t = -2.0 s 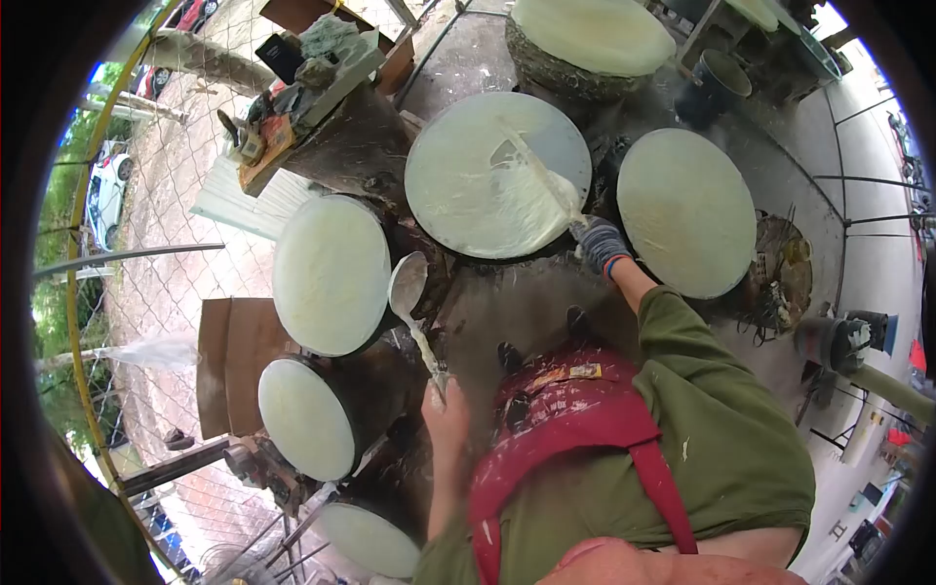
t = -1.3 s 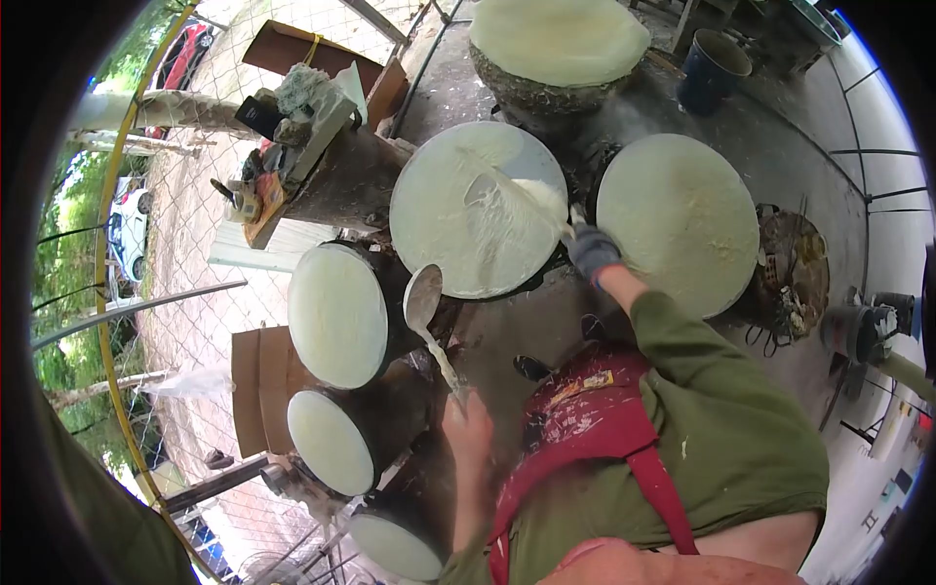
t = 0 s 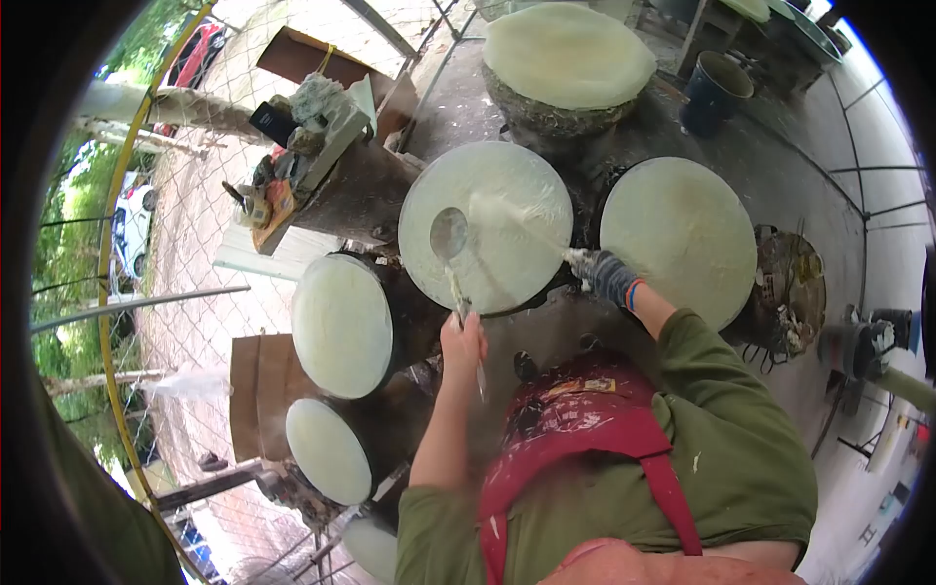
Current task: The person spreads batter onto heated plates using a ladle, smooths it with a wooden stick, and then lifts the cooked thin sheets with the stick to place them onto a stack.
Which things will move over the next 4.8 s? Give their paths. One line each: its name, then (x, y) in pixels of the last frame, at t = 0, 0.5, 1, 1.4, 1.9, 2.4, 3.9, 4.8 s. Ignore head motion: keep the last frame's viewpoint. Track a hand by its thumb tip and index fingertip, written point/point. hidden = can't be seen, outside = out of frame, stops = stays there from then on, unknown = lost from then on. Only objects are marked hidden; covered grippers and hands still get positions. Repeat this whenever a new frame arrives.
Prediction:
metal ladle: (455, 282) (450, 286) (472, 308) (400, 397) (377, 536) (356, 532) outside outside
long wooden spreading stick: (534, 231) (510, 264) (517, 296) (500, 322) (429, 319) (338, 275) outside outside
thin round cooked sheet: (342, 325) (342, 325) (342, 325) (342, 325) (342, 325) (342, 325) outside outside
left hand: (474, 313)/(480, 321) (464, 298)/(469, 301) (487, 310)/(492, 313) (411, 431)/(426, 426) (391, 547)/(397, 541) (376, 555)/(372, 545) outside outside
right hand: (571, 265)/(567, 261) (551, 288)/(545, 291) (555, 331)/(546, 320) (570, 338)/(571, 325) (492, 345)/(494, 324) (379, 268)/(372, 255) outside outside

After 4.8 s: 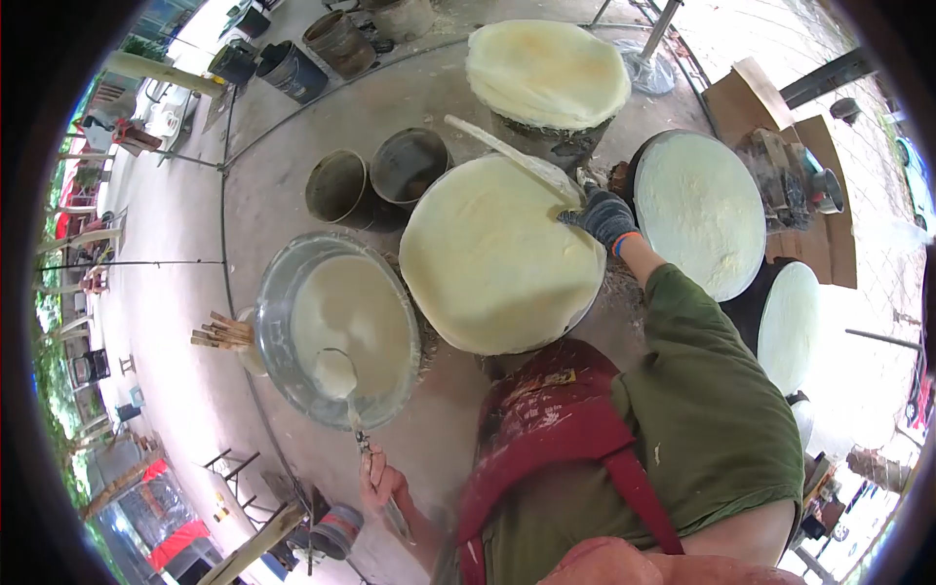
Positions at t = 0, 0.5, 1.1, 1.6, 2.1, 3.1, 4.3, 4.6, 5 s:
metal ladle: (354, 420) (330, 424) (347, 425) (322, 417) (356, 335) (243, 489) (506, 253) (391, 255) (357, 310)
long wooden spreading stick: (512, 154) (460, 60) (412, 40) (453, 104) (434, 325) (395, 463) (582, 248) (542, 239) (566, 229)
thin round cooked sheet: (502, 253) (499, 231) (558, 23) (546, 73) stops
left hand: (359, 462)/(372, 451) (334, 449)/(344, 441) (356, 454)/(365, 444) (334, 444)/(338, 443) (352, 354)/(351, 355) (248, 498)/(260, 501) (525, 275)/(518, 272) (428, 303)/(422, 288) (370, 347)/(377, 342)
right hand: (568, 220)/(585, 175) (536, 155)/(529, 146) (504, 38)/(505, 34) (514, 109)/(501, 81) (464, 407)/(478, 386) (451, 528)/(452, 514) (586, 318)/(590, 310) (563, 306)/(566, 303) (575, 302)/(582, 298)

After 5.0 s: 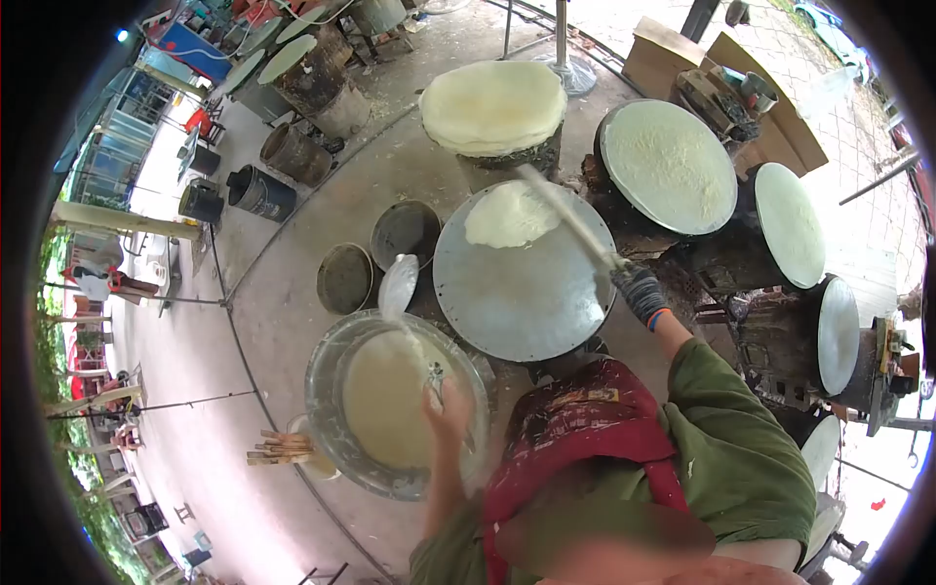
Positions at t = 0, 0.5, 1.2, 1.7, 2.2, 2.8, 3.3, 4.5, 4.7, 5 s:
metal ladle: (420, 351) (436, 383) (461, 396) (458, 384) (494, 378) (421, 451) (445, 486) (553, 317) (571, 311) (548, 280)
long wooden spreading stick: (570, 219) (527, 236) (515, 219) (508, 275) (529, 291) (473, 337) (553, 316) (531, 219) (616, 260) (627, 262)
left hand: (444, 380)/(449, 375) (461, 403)/(459, 403) (495, 413)/(494, 412) (485, 398)/(476, 403) (517, 401)/(507, 410) (457, 475)/(460, 472) (474, 496)/(474, 495) (579, 351)/(580, 356) (592, 335)/(597, 345) (564, 293)/(567, 304)
right hand: (605, 277)/(609, 272) (584, 273)/(583, 274) (575, 234)/(568, 232) (589, 238)/(577, 245) (598, 252)/(586, 256) (533, 378)/(532, 367) (588, 358)/(588, 347) (602, 253)/(601, 238) (641, 298)/(634, 291) (655, 278)/(650, 284)

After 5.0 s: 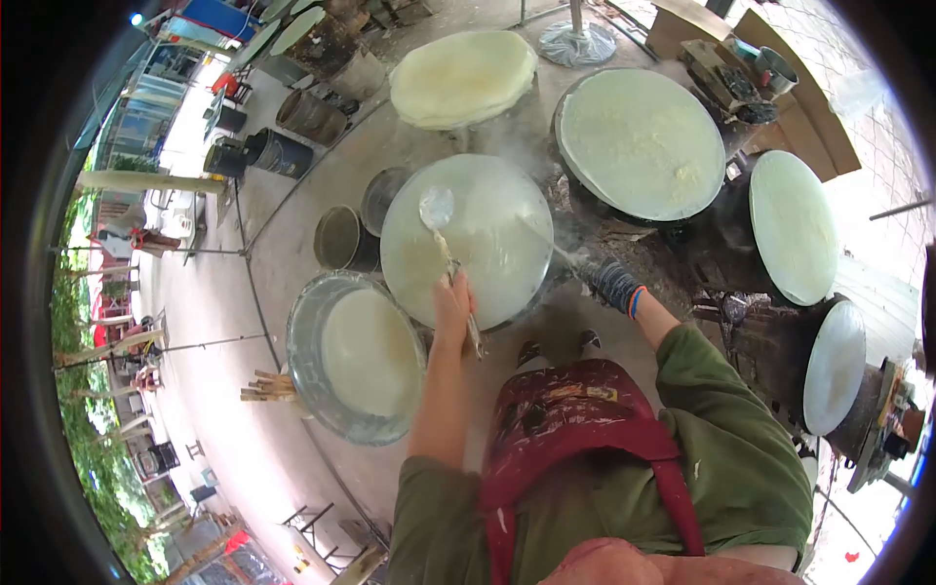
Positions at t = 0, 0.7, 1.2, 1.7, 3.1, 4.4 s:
metal ladle: (448, 259) (438, 295) (597, 292) (869, 422) (861, 303) (854, 317)
long wooden spreading stick: (550, 244) (474, 292) (645, 296) (821, 454) (849, 365) (858, 380)
left hand: (463, 272)/(467, 284) (440, 292)/(446, 298) (569, 309)/(581, 334) (865, 421)/(856, 431) (850, 320)/(846, 317) (845, 327)/(842, 319)
right hand: (580, 265)/(578, 270) (501, 336)/(500, 335) (645, 383)/(647, 367) (782, 480)/(788, 476) (830, 404)/(828, 401) (841, 423)/(843, 415)

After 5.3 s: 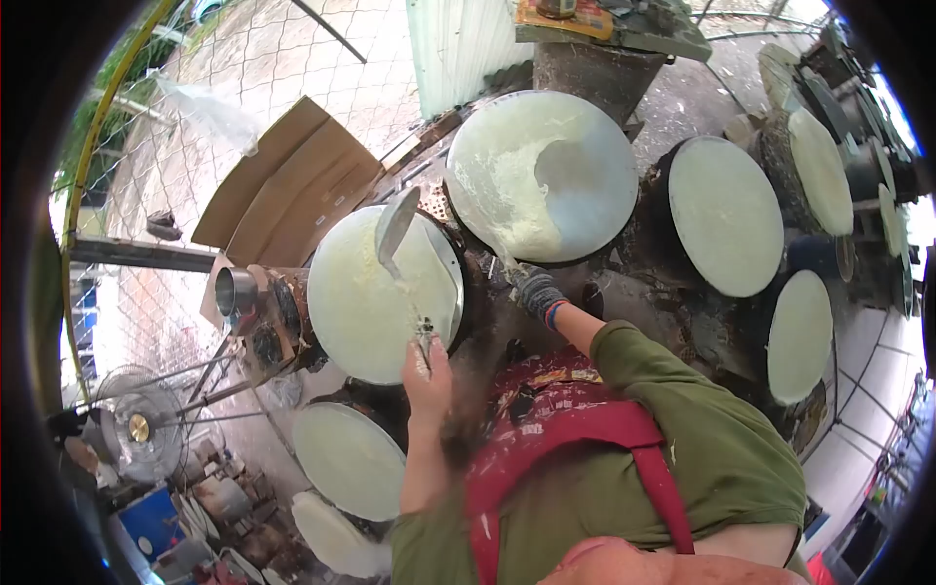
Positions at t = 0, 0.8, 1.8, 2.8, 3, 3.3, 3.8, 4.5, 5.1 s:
metal ladle: (409, 297) (475, 313) (530, 282) (545, 206) (541, 215) (547, 217) (523, 295) (492, 409) (771, 392)
long wooden spreading stick: (483, 222) (591, 204) (541, 110) (609, 186) (586, 200) (582, 230) (601, 197) (754, 379) (803, 408)
left hand: (438, 343)/(438, 342) (507, 346)/(512, 347) (566, 315)/(569, 320) (558, 217)/(564, 224) (551, 223)/(558, 228) (555, 219)/(563, 220) (516, 337)/(544, 329) (472, 446)/(492, 445) (747, 433)/(760, 432)
right hand: (520, 272)/(520, 267) (612, 260)/(616, 264) (616, 164)/(621, 158) (639, 228)/(633, 236) (649, 239)/(641, 248) (623, 267)/(614, 264) (643, 261)/(638, 250) (732, 437)/(736, 435) (788, 426)/(794, 423)

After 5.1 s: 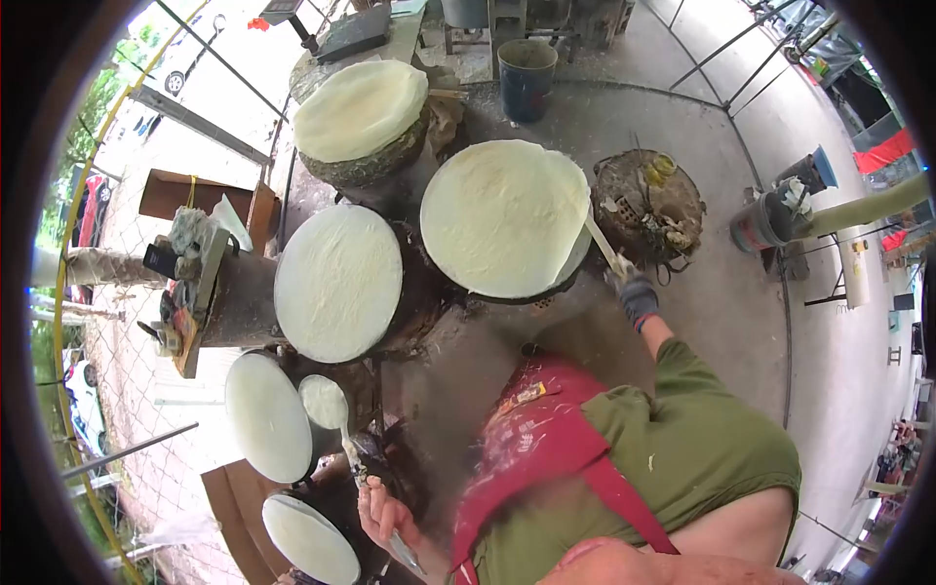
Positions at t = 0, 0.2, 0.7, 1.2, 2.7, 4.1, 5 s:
metal ladle: (350, 446) (361, 414) (318, 407) (323, 463) (643, 556) outside (537, 187)
long wooden spreading stick: (600, 237) (569, 147) (433, 40) (262, 169) (589, 539) (551, 463) (557, 162)
thin round cooked sheet: (505, 218) (503, 217) (455, 168) (315, 103) (356, 114) stops
left hand: (358, 498)/(371, 484) (369, 471)/(383, 453) (328, 449)/(337, 436) (340, 486)/(342, 472) (659, 548)/(664, 543) outside (545, 193)/(557, 200)
right hand: (608, 272)/(616, 255) (578, 197)/(585, 191) (475, 95)/(476, 76) (308, 116)/(303, 116) (613, 515)/(597, 519) (617, 419)/(605, 415) (616, 211)/(614, 206)

